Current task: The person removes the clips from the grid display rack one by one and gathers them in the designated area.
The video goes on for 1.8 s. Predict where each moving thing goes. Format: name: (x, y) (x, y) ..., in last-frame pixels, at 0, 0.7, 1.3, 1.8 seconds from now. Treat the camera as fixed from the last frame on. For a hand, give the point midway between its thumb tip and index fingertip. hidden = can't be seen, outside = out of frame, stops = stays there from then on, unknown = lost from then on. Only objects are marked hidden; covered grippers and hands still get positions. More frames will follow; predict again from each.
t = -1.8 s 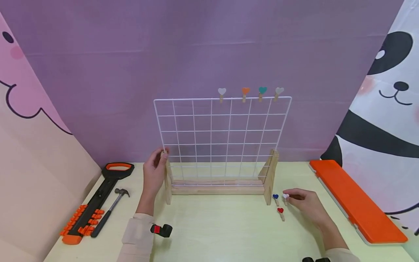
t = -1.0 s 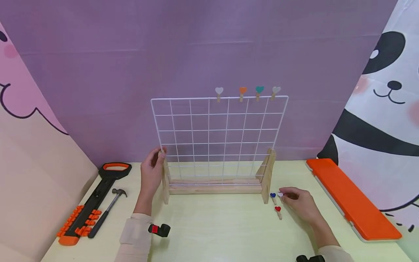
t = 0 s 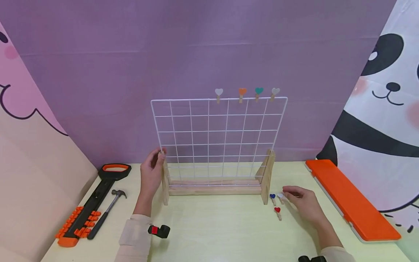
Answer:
right hand: (288, 188) (290, 155) (291, 120) (276, 91)

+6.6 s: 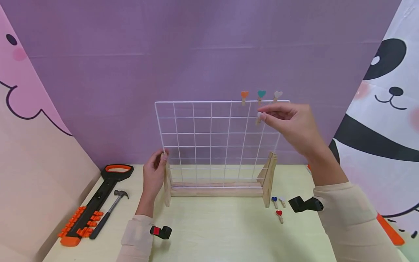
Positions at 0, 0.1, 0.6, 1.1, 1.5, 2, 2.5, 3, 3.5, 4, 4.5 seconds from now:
white heart clothespin: (259, 118) (260, 121) (268, 139) (276, 159) (283, 176) (290, 192) (291, 203) (289, 210) (288, 213) stops
right hand: (266, 116) (267, 120) (273, 136) (281, 156) (289, 172) (295, 186) (295, 196) (293, 204) (290, 209) stops

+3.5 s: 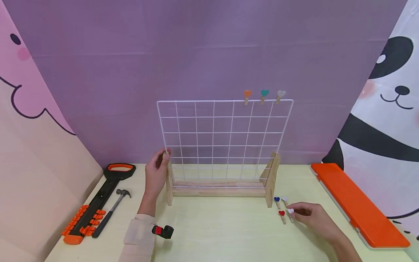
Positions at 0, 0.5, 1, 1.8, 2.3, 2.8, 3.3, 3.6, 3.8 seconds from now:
right hand: (293, 209) (293, 210) (292, 209) (299, 186) (303, 154) (306, 118) (301, 91) (290, 79) (279, 77)

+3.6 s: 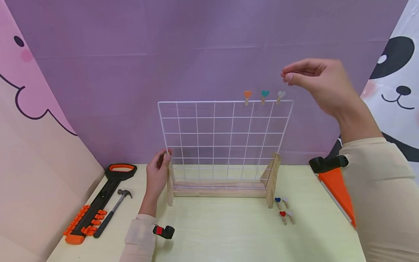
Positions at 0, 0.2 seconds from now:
right hand: (290, 79) (279, 77)

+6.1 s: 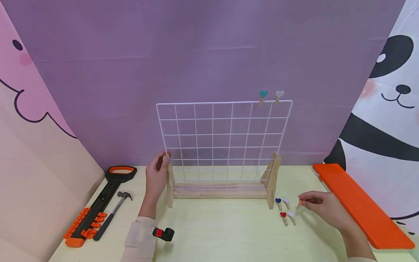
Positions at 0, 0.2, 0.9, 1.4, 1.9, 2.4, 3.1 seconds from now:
right hand: (303, 198) (302, 201) (298, 200) (297, 198) (301, 189) (314, 146) (299, 93)

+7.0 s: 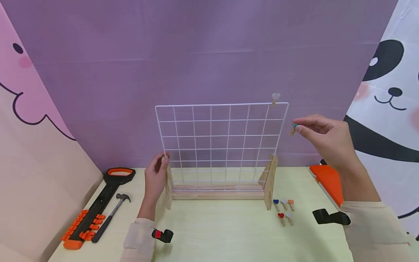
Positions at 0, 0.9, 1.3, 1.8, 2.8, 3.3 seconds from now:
teal heart clothespin: (294, 129) (296, 173) (298, 200) (298, 214) (296, 217) (295, 217)
right hand: (300, 126) (301, 169) (302, 193) (301, 206) (298, 210) (298, 210)

